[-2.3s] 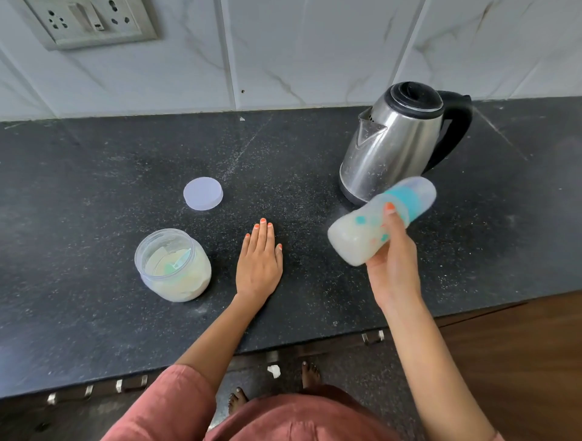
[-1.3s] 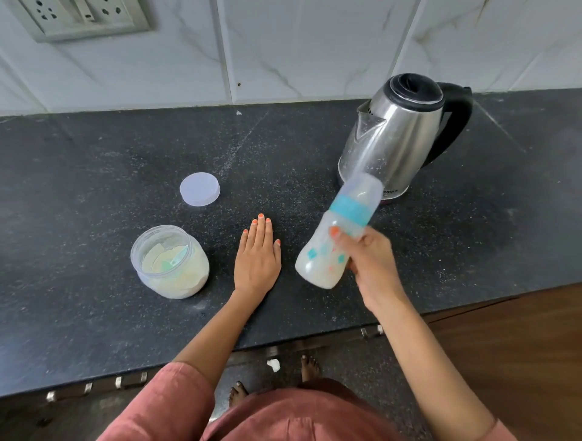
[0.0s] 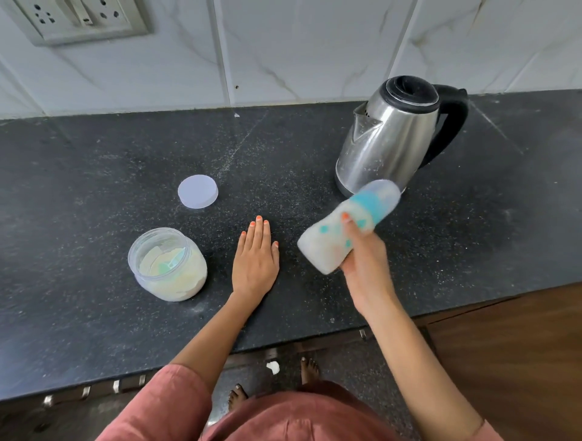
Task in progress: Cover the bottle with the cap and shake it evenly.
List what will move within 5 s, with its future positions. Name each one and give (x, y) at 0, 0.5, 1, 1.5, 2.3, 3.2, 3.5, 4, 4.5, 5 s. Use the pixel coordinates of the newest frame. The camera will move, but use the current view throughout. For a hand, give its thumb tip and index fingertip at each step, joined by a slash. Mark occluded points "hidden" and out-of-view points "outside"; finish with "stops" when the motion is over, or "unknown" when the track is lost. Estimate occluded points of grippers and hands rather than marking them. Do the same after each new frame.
baby bottle with blue collar and clear cap: (348, 225) (329, 239) (369, 217) (336, 232) (324, 249) (345, 230) (332, 244) (367, 224) (383, 223) (327, 250)
right hand: (340, 215)/(338, 208) (318, 234)/(321, 226) (362, 204)/(363, 196) (324, 226)/(327, 218) (311, 243)/(315, 237) (337, 221)/(335, 215) (324, 239)/(325, 232) (364, 211)/(361, 205) (376, 211)/(376, 205) (318, 246)/(320, 239)

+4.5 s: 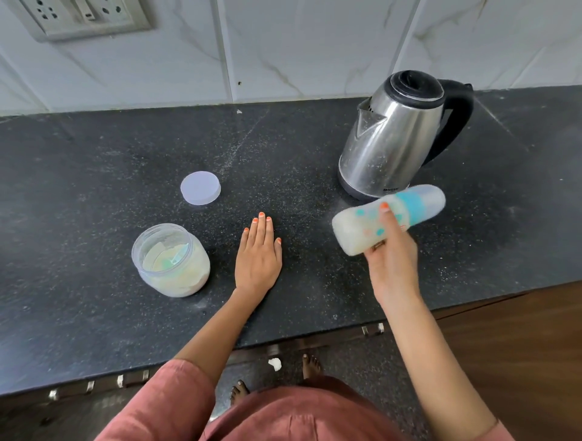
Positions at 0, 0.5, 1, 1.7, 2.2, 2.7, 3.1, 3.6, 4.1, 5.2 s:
baby bottle with blue collar and clear cap: (387, 219) (331, 246) (357, 230) (335, 241) (371, 216) (341, 233) (330, 241) (351, 223) (364, 221) (375, 217)
right hand: (380, 207)/(380, 201) (322, 242)/(324, 235) (354, 220)/(350, 214) (322, 236)/(327, 228) (365, 204)/(364, 198) (327, 227)/(332, 217) (318, 239)/(323, 229) (341, 215)/(343, 206) (358, 209)/(357, 203) (368, 206)/(368, 199)

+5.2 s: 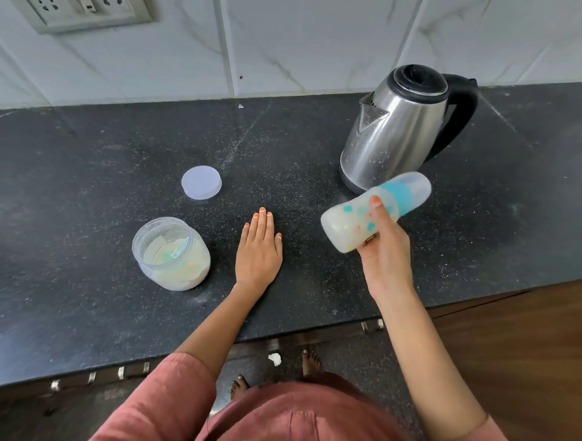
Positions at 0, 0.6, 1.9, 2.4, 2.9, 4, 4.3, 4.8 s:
baby bottle with blue collar and clear cap: (376, 212) (324, 244) (363, 213) (351, 218) (324, 241) (365, 219) (363, 221) (355, 227)
right hand: (369, 201)/(369, 194) (313, 245)/(318, 234) (362, 202)/(358, 197) (345, 207)/(344, 202) (315, 237)/(317, 231) (360, 207)/(357, 200) (360, 208)/(356, 201) (346, 217)/(347, 209)

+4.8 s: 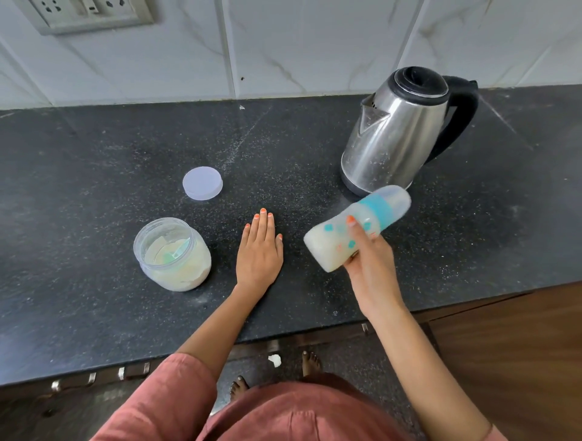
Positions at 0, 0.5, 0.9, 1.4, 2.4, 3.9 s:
baby bottle with blue collar and clear cap: (356, 228) (319, 255) (326, 250) (338, 233) (359, 225) (341, 229)
right hand: (347, 219)/(348, 210) (307, 257)/(308, 246) (313, 252)/(317, 241) (326, 230)/(331, 220) (377, 217)/(345, 206) (327, 228)/(333, 217)

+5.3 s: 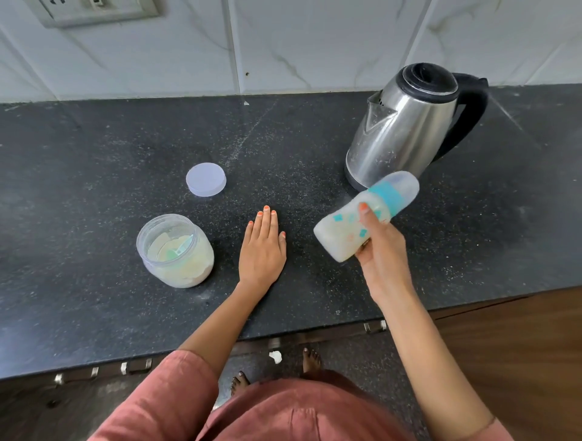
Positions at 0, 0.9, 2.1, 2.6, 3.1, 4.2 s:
baby bottle with blue collar and clear cap: (366, 216) (334, 241) (334, 230) (323, 219) (309, 162) (300, 151)
right hand: (358, 208)/(359, 203) (322, 242)/(325, 233) (324, 229)/(325, 222) (308, 227)/(317, 213) (296, 175)/(308, 157) (309, 191)/(318, 170)

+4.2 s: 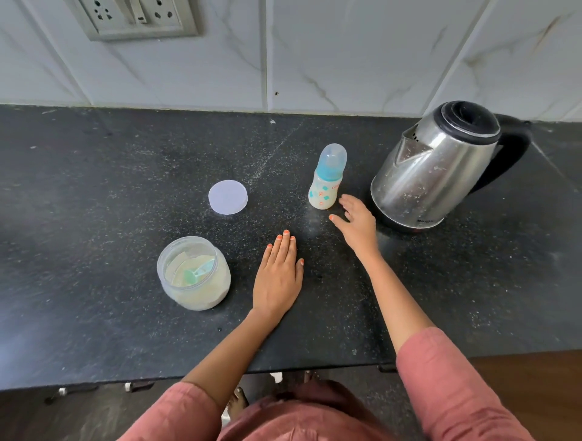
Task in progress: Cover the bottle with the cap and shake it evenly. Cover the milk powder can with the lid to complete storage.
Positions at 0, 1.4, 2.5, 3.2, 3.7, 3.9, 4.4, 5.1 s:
clear milk powder jar: (194, 274) (199, 270) (199, 276) (194, 289) stops
round pale lavender lid: (227, 196) (227, 197) (195, 237) (186, 261) stops
left hand: (301, 253)/(291, 230) (206, 303)/(174, 233) (200, 298)/(183, 241) stops
right hand: (331, 218)/(342, 196) (215, 210)/(225, 178) (170, 263)/(173, 210) (159, 291)/(166, 229) (202, 287)/(149, 246) (176, 287)/(155, 240) (186, 288)/(147, 255) (168, 286)/(153, 242)

